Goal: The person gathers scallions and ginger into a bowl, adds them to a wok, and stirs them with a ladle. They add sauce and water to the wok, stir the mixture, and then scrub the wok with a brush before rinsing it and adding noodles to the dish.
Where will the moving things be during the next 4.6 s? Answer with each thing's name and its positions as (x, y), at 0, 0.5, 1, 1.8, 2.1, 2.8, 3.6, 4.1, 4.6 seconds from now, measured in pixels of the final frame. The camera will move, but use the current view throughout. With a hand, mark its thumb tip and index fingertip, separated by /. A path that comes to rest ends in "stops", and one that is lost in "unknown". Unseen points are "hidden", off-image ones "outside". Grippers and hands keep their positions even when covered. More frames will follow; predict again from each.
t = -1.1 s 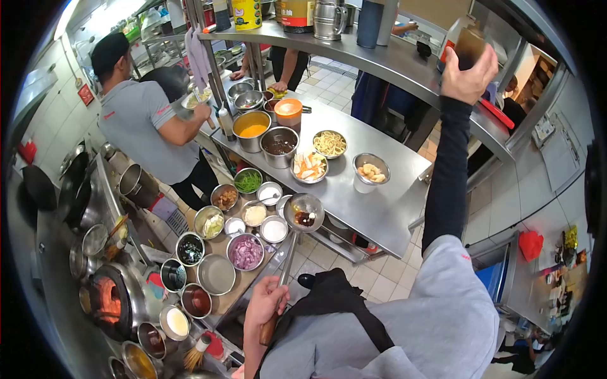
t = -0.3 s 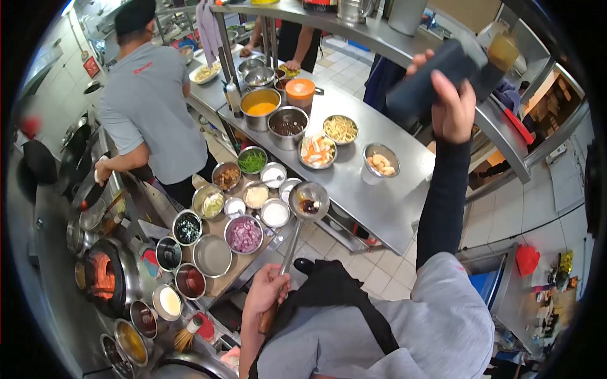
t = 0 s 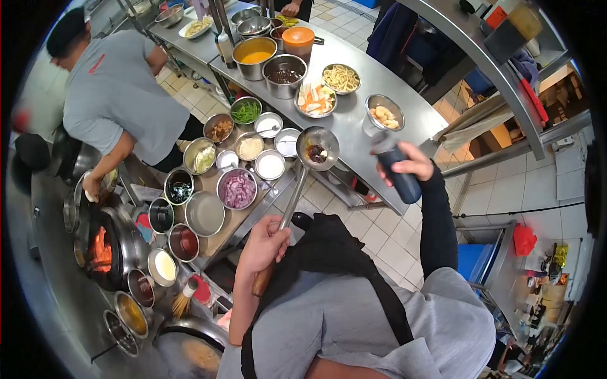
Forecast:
long metal ladle with wooden handle: (305, 173) (315, 185) (313, 164) (222, 191) (186, 261) (198, 351) (208, 369) (197, 362) (183, 356)
dark sauce squeeze bottle: (396, 169) (389, 160) (364, 158) outside stops
left hand: (289, 232)/(285, 222) (300, 237)/(297, 230) (295, 230)/(292, 220) (241, 255)/(237, 246) (226, 291)/(224, 286) (226, 362)/(224, 364) (225, 351)/(221, 359) (222, 347)/(221, 358) (261, 347)/(262, 347)
right hand: (398, 167)/(376, 155) (379, 169)/(386, 157) (357, 160)/(356, 143) outside (262, 70)/(255, 68) (218, 336)/(214, 333) (217, 359)/(221, 357) (209, 349)/(207, 344) (209, 341)/(197, 341)

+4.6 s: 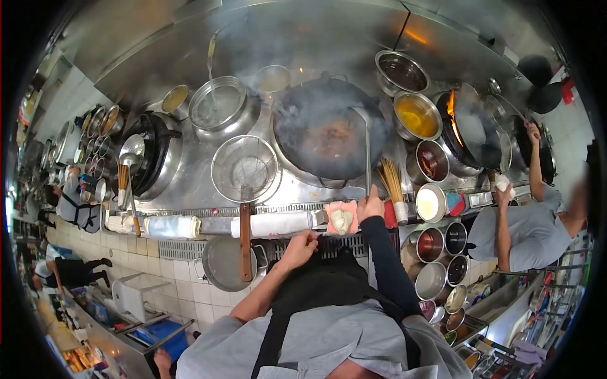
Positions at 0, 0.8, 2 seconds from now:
long metal ladle with wooden handle: (368, 147) (365, 192) (365, 192)
metal bowl of noodles: outside outside (440, 377)
left hand: (316, 242)/(315, 241) (378, 292)/(380, 289) (408, 352)/(408, 348)
right hand: (363, 200)/(371, 186) (407, 328)/(409, 324) outside

